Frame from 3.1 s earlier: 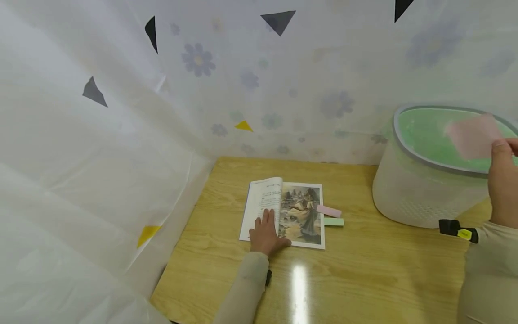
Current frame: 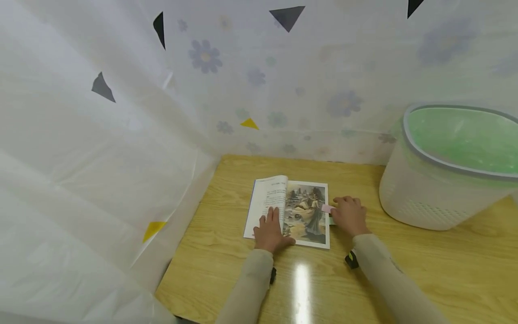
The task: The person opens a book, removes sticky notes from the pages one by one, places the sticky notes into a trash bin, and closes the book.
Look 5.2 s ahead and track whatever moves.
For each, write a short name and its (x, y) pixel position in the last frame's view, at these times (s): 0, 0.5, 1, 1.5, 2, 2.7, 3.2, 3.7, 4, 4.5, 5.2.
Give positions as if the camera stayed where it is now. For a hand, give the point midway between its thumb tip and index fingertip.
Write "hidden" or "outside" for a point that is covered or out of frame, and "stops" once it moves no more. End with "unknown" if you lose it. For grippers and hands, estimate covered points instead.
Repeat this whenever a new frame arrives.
narrow pink sticky strip: (328, 209) (327, 208) (328, 208) (330, 207) (335, 188) (452, 132) (475, 138) (479, 140) (477, 140) (474, 142) (449, 159)
right hand: (336, 203) (332, 206) (332, 206) (337, 205) (339, 187) (467, 127) (492, 131) (496, 135) (492, 136) (492, 137) (493, 142)

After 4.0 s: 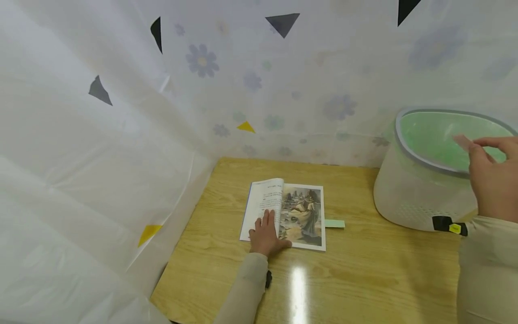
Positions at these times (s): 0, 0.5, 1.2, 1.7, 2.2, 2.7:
narrow pink sticky strip: (465, 143) (462, 145) (440, 162) stops
right hand: (479, 140) (479, 141) (480, 145) (446, 154) (359, 197) (328, 220)

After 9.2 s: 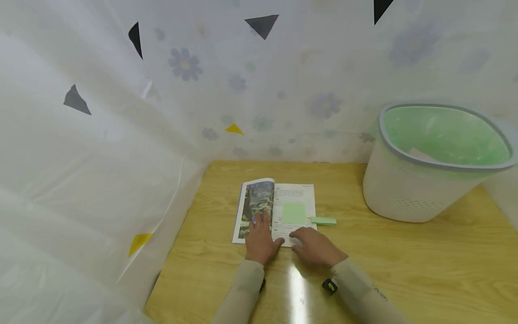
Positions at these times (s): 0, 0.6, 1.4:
right hand: (294, 240) (298, 208) (300, 208)

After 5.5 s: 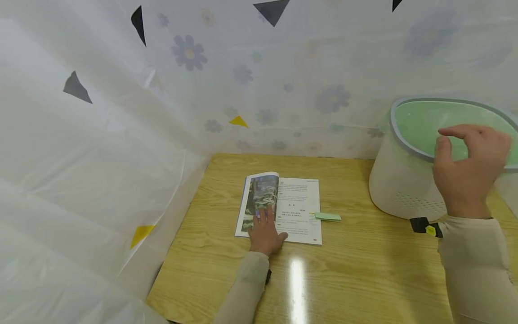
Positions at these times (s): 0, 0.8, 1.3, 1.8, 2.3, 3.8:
right hand: (444, 130) (332, 196) (320, 209) (320, 217) (320, 217) (324, 211)

